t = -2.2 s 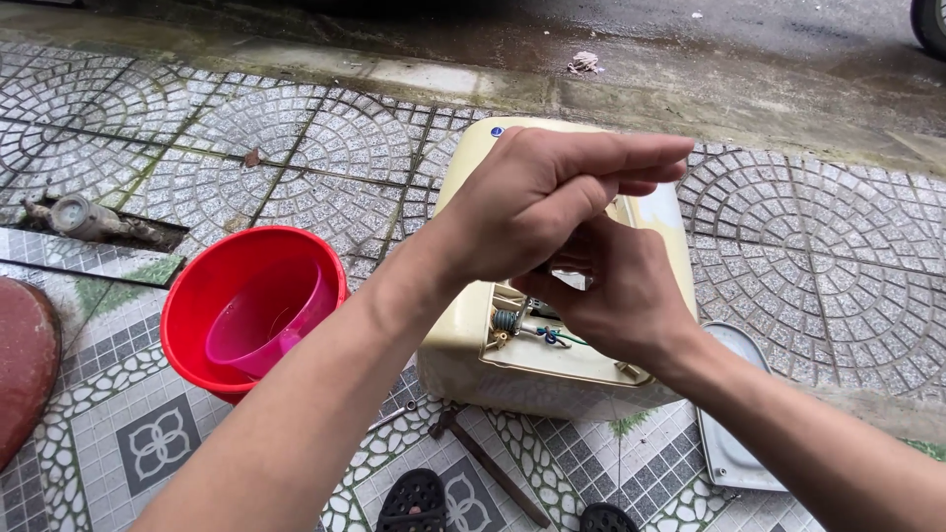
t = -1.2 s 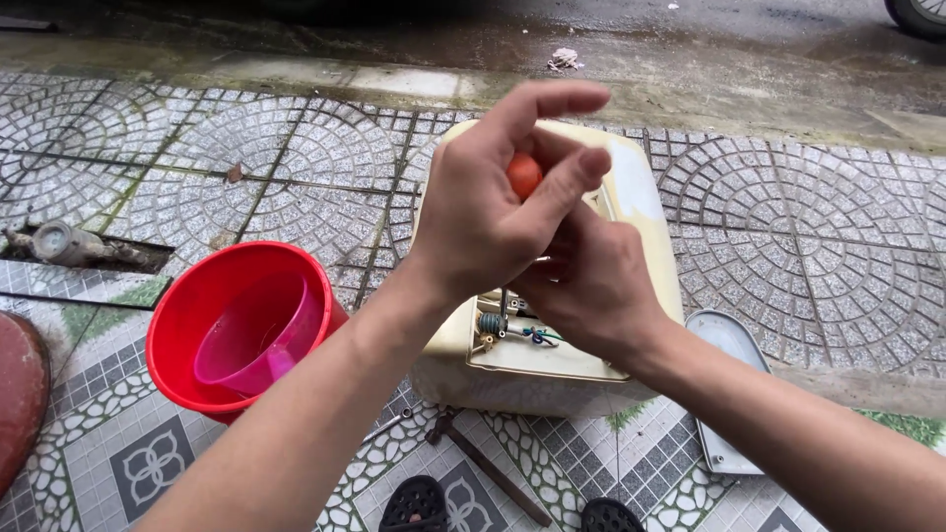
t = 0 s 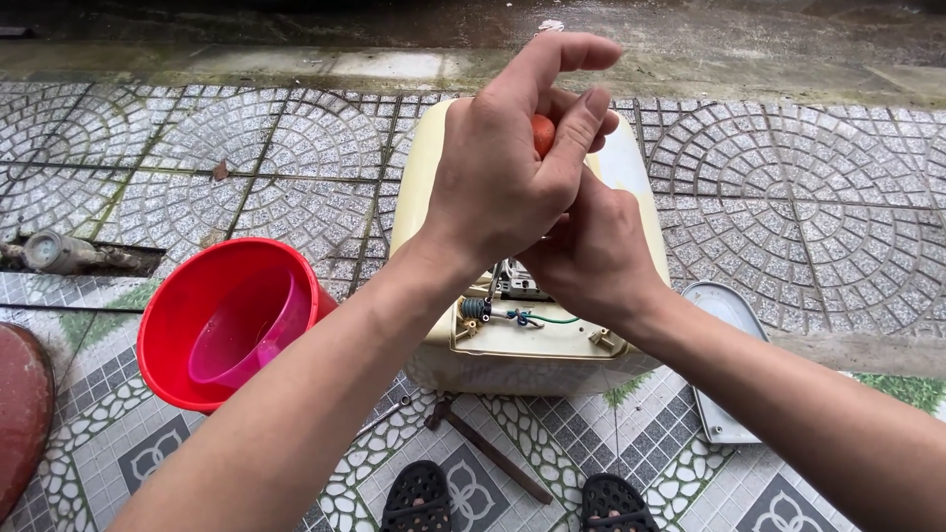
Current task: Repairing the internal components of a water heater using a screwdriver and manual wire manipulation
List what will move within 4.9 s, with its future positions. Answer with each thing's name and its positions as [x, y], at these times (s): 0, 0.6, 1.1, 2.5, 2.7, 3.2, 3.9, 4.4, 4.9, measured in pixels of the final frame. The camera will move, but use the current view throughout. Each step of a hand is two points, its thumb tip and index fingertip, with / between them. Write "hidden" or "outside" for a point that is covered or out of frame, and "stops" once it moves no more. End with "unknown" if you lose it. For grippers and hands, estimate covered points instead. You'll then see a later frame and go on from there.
orange and navy screwdriver: [514, 225] [514, 230] [522, 232] [511, 231] [509, 232] [500, 238] [502, 217] [499, 230] [505, 205]
left hand: [606, 100]/[612, 55] [602, 112]/[631, 92] [598, 176]/[644, 192] [571, 188]/[642, 194] [573, 150]/[644, 151] [549, 142]/[639, 94] [555, 151]/[605, 92] [542, 156]/[599, 132] [570, 156]/[573, 96]
right hand: [525, 226]/[533, 188] [497, 231]/[524, 173] [524, 237]/[503, 223] [515, 237]/[508, 235] [517, 236]/[514, 230] [511, 229]/[510, 211] [496, 242]/[498, 210] [496, 256]/[497, 230] [477, 296]/[491, 187]

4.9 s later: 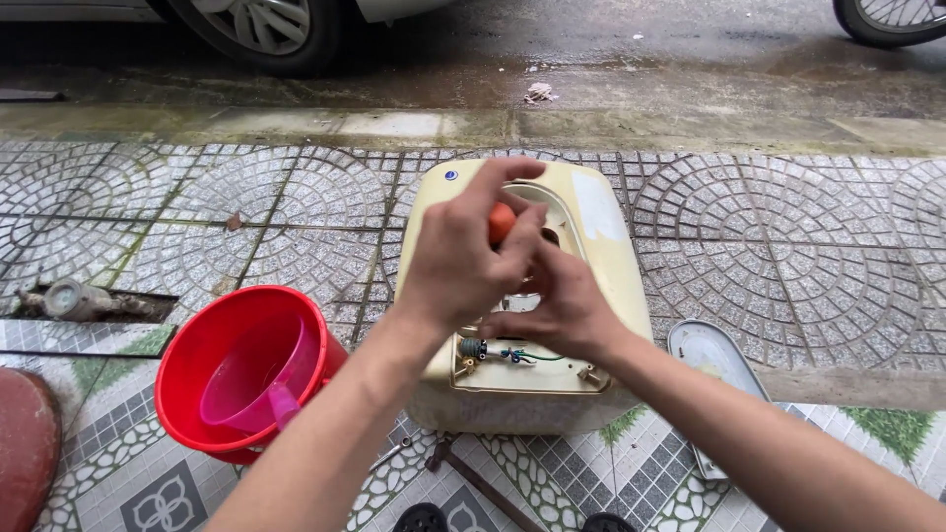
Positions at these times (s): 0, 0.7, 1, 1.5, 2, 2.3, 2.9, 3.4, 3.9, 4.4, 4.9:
orange and navy screwdriver: [494, 259] [528, 241] [549, 243] [562, 262] [550, 265] [539, 252] [415, 233] [448, 206] [456, 217] [464, 209] [463, 213]
gray-beige heater cover panel: [718, 393] [718, 393] [732, 399] [727, 415] [751, 360] [767, 256] [522, 271] [509, 284] [518, 286] [507, 291] [503, 289]
round beige control knob: hidden [706, 377] [706, 377] [698, 391] [720, 337] [727, 228] [498, 235] [490, 250] stops
left hand: [546, 219]/[547, 171] [560, 246]/[547, 214] [577, 251]/[564, 232] [594, 275]/[584, 251] [585, 280]/[569, 260] [580, 265]/[563, 250] [458, 232]/[446, 230] [471, 223]/[477, 212] [483, 231]/[478, 215] [478, 212]/[479, 202] [472, 204]/[477, 208]
right hand: [472, 336]/[483, 241] [731, 365]/[731, 367] [701, 427]/[709, 413] [705, 422]/[712, 429] [723, 368]/[721, 386] [724, 265]/[726, 269] [510, 291]/[522, 291] [583, 285]/[572, 278] [571, 324]/[562, 330] [520, 277]/[510, 289] [510, 269]/[494, 273]

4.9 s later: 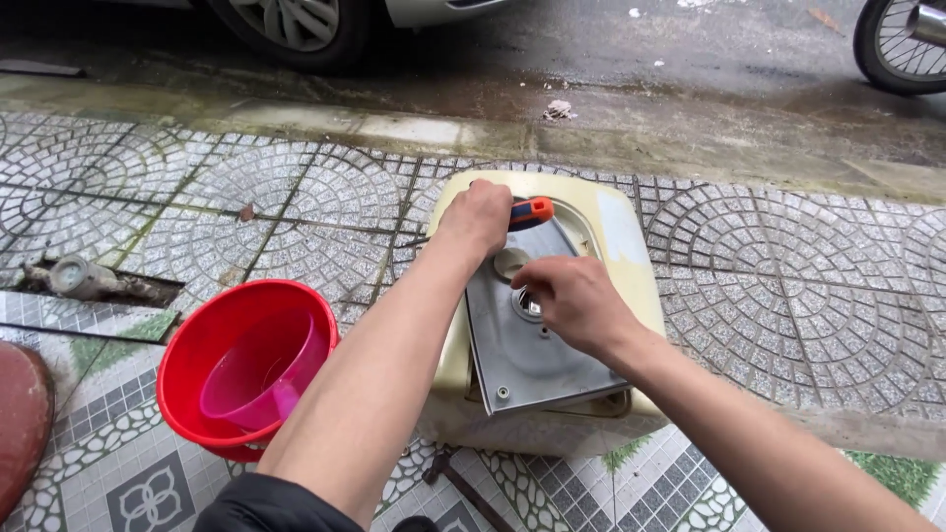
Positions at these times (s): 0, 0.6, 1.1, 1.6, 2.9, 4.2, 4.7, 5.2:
orange and navy screwdriver: [485, 223] [469, 218] [473, 199] [501, 250] [445, 172] [483, 205] [481, 205] [501, 221]
gray-beige heater cover panel: [531, 303] [528, 302] [541, 298] [545, 299] [550, 292] [542, 304] stops
round beige control knob: [510, 265] [510, 265] [510, 265] [535, 268] [495, 161] [521, 214] [521, 212] [540, 241]
left hand: [495, 214]/[498, 219] [482, 208]/[496, 217] [490, 201]/[495, 184] [541, 275]/[520, 249] [493, 158]/[486, 163] [522, 210]/[512, 208] [521, 215]/[511, 205] [539, 243]/[526, 233]
right hand: [530, 283]/[514, 286] [523, 325]/[529, 313] [533, 316]/[540, 317] [529, 420]/[544, 379] [602, 365]/[630, 444] [496, 425]/[475, 339] [498, 417]/[489, 345] [490, 405]/[497, 359]

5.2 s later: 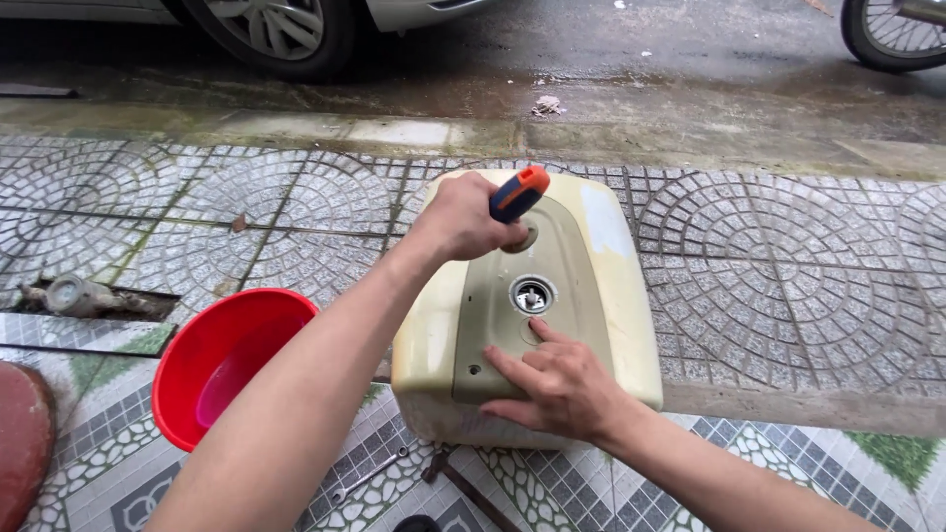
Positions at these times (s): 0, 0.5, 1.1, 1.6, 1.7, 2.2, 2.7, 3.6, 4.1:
orange and navy screwdriver: [485, 219] [473, 295] [488, 296] [483, 314] [483, 314] [476, 289] [469, 296] [475, 302] [501, 202]
round beige control knob: [520, 236] [528, 295] [551, 323] [551, 323] [551, 323] [551, 323] [551, 323] hidden hidden
left hand: [523, 238]/[510, 229] [526, 291]/[517, 288] [525, 339]/[491, 321] [511, 351]/[494, 335] [514, 342]/[490, 326] [526, 300]/[492, 280] [505, 296]/[492, 286] [501, 308]/[493, 289] [521, 188]/[518, 187]
right hand: [482, 401]/[486, 355] [588, 273]/[562, 287] [599, 306]/[566, 270] [603, 325]/[582, 313] [588, 348]/[567, 336] [530, 413]/[517, 401] [532, 414]/[535, 420] [575, 286]/[553, 289] [565, 288]/[550, 281]

